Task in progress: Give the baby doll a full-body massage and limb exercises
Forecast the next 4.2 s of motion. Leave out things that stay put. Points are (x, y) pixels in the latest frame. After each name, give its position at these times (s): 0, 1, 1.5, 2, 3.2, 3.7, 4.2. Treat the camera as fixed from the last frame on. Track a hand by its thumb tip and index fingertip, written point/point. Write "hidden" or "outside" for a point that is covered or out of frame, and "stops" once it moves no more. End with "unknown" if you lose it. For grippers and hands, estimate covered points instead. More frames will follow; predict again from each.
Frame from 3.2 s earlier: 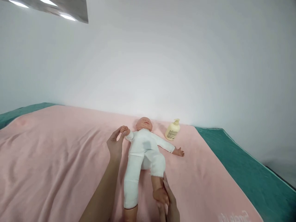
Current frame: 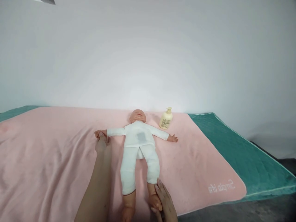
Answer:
right hand: (154, 202)/(156, 186) (152, 151)/(153, 139) (159, 190)/(161, 173) (154, 203)/(155, 191) (156, 169)/(156, 156) (154, 202)/(154, 189) (157, 185)/(157, 172)

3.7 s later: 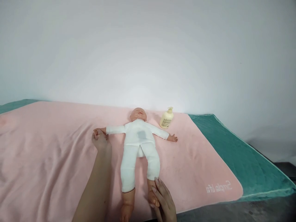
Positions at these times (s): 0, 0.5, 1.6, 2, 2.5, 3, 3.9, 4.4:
right hand: (153, 200)/(153, 187) (156, 183)/(157, 171) (155, 185)/(154, 169) (153, 202)/(151, 189) (156, 171)/(157, 159) (150, 149)/(149, 138) (152, 199)/(152, 186) (156, 178)/(159, 164)

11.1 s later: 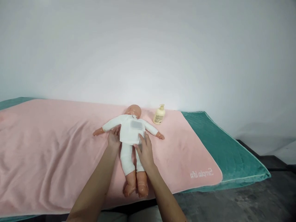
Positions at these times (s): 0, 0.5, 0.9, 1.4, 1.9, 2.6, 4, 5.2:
left hand: (112, 125)/(120, 126) (124, 136)/(131, 140) (130, 136)/(133, 142) (134, 138)/(136, 138) (133, 139)/(135, 134) (134, 130)/(133, 135) (132, 123)/(134, 123) (132, 133)/(127, 139)
right hand: (135, 144)/(139, 134) (145, 139)/(139, 139) (142, 135)/(137, 141) (143, 135)/(137, 137) (142, 137)/(138, 135) (140, 128)/(136, 133) (136, 123)/(134, 123) (137, 135)/(136, 141)

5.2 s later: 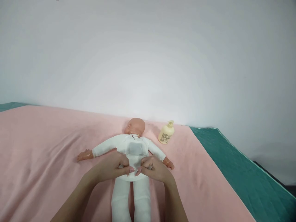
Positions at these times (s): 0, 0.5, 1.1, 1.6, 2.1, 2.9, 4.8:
right hand: (139, 167)/(136, 176) (137, 161)/(134, 171) (140, 152)/(136, 160) (141, 151)/(137, 158) (143, 142)/(138, 151) (139, 141)/(135, 142) (137, 171)/(144, 178)

